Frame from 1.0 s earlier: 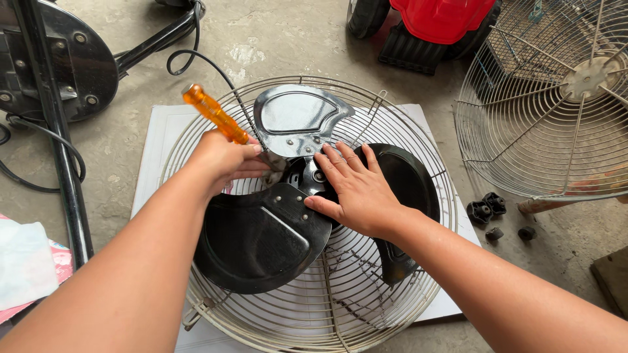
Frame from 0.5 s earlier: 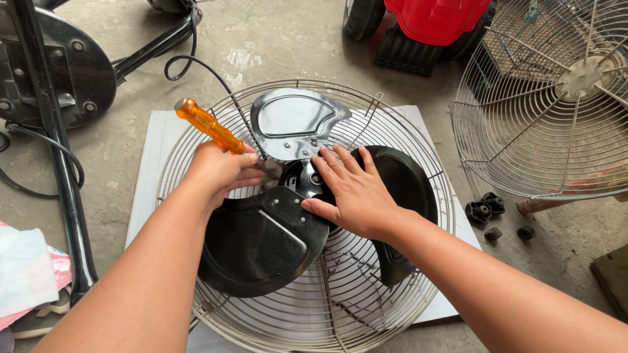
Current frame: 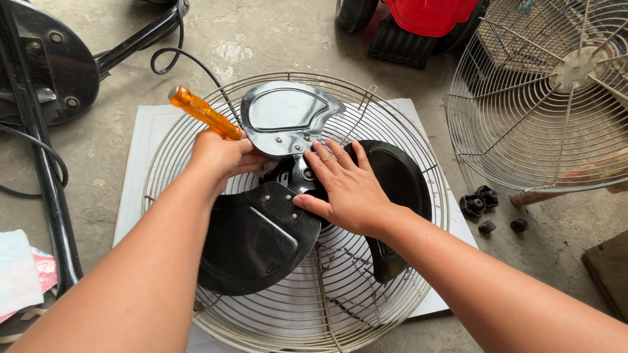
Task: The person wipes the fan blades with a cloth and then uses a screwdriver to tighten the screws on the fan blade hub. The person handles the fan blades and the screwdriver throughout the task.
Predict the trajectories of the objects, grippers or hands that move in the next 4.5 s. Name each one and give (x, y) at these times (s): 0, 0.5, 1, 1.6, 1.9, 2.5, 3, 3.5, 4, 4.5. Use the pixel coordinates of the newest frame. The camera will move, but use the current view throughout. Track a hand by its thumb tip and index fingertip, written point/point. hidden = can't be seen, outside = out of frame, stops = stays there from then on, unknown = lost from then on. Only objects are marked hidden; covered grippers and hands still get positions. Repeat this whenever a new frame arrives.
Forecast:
orange-handled screwdriver: (222, 126) (208, 139) (207, 136) (209, 125) (213, 129) (220, 131) (244, 135) (215, 134) (209, 132) (200, 133)
small grey wiping cloth: (268, 165) (256, 171) (257, 169) (260, 162) (263, 161) (252, 175) (259, 179) (252, 173) stops
left hand: (254, 140)/(252, 136) (234, 155)/(236, 154) (234, 154)/(235, 152) (237, 141)/(234, 141) (246, 143)/(245, 141) (244, 159)/(243, 156) (261, 166)/(259, 166) (243, 156)/(237, 156) (235, 154)/(235, 154) (227, 151)/(225, 149)

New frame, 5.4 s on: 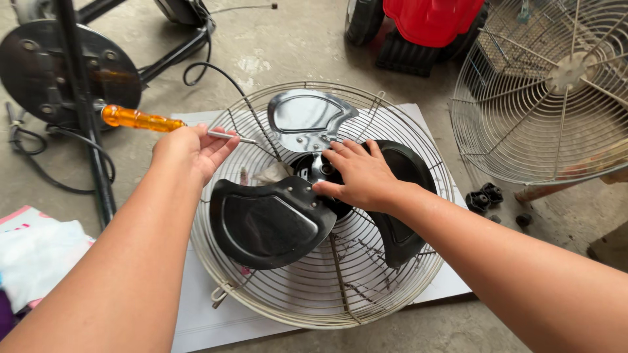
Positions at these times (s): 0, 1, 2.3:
orange-handled screwdriver: (175, 126) (196, 118) (380, 167)
small grey wiping cloth: (272, 174) (279, 159) (382, 179)
left hand: (202, 126)/(206, 128) (219, 135)/(220, 132) (386, 191)/(372, 154)
right hand: (316, 189)/(326, 152) (281, 162)/(282, 157) (398, 171)/(379, 149)

